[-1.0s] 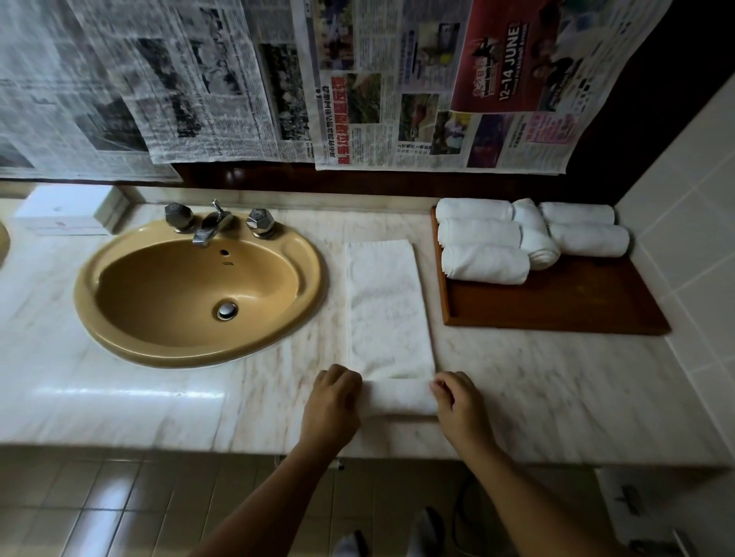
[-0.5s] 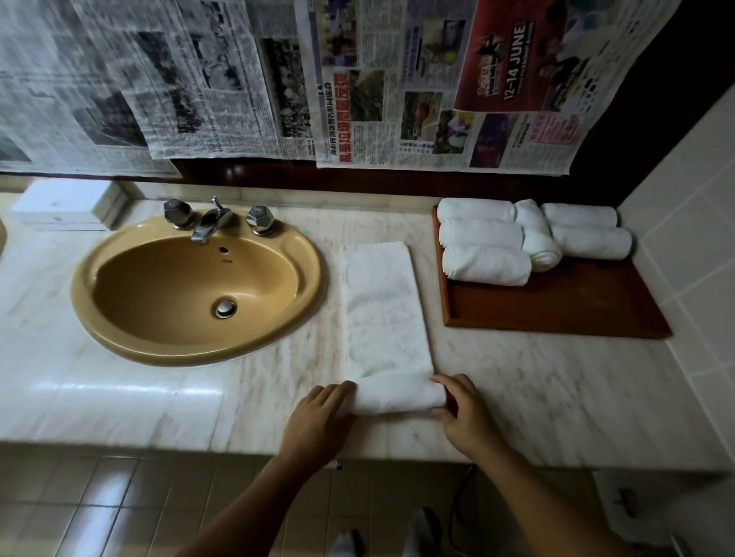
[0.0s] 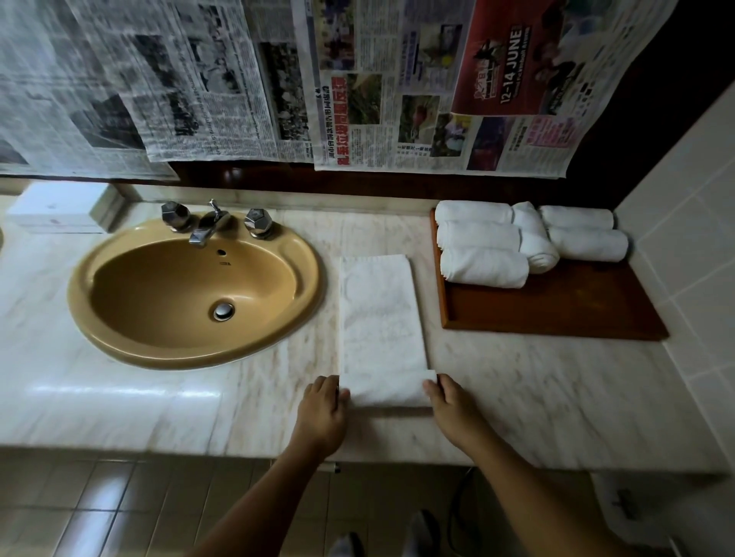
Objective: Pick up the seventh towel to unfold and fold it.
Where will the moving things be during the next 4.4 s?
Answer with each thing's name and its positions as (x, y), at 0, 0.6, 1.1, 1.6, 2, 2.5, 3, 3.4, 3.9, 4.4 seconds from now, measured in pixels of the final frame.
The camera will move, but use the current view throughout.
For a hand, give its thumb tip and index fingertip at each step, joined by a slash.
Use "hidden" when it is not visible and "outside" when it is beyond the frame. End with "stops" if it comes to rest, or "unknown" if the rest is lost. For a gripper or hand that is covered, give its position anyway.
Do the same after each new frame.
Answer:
white hand towel: (384, 340) (385, 345) (384, 347) (387, 354) (389, 353) (392, 356) (400, 363) (397, 377) stops
left hand: (347, 386)/(345, 394) (361, 402)/(359, 382) (355, 410)/(357, 373) (353, 373)/(352, 370) (354, 363)/(340, 382) (368, 400)/(362, 372) (359, 404)/(366, 368) (362, 404)/(367, 377) (361, 371)/(357, 363) (366, 390)/(355, 363)
right hand: (426, 378)/(423, 377) (421, 367)/(429, 391) (427, 404)/(421, 369) (422, 373)/(425, 376) (425, 378)/(421, 364) (431, 374)/(421, 364) (439, 373)/(432, 373) (420, 423)/(433, 379) (432, 388)/(433, 366) (431, 384)/(438, 363)

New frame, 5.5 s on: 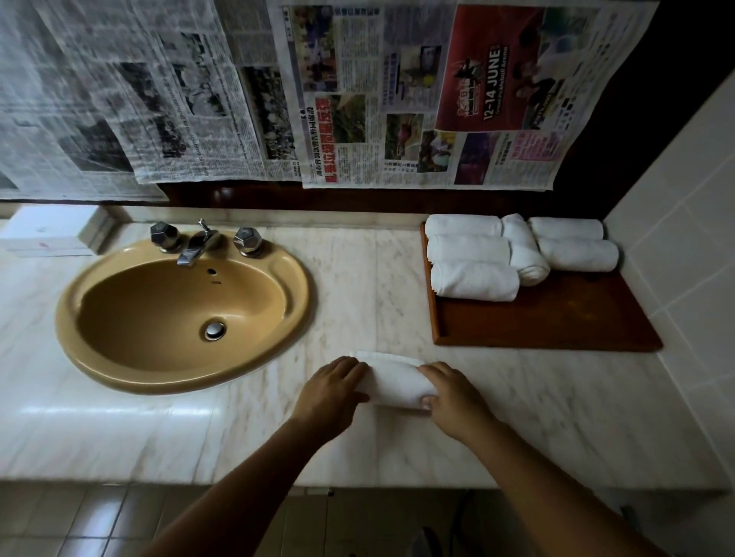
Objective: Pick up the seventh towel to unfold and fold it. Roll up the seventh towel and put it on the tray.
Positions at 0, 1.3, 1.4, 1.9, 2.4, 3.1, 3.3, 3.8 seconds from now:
white hand towel: (394, 382) (394, 356) (395, 355) (460, 332) (594, 291) (585, 277) stops
left hand: (365, 398)/(363, 371) (368, 381)/(371, 340) (369, 380)/(370, 343) (433, 346)/(437, 317) (575, 310)/(577, 269) (566, 297)/(560, 262) (564, 296)/(558, 267) (576, 281)/(565, 262)
right hand: (425, 396)/(420, 364) (418, 387)/(412, 333) (415, 380)/(411, 338) (485, 357)/(483, 331) (623, 315)/(615, 288) (609, 296)/(599, 256) (602, 291)/(591, 263) (590, 294)/(589, 266)

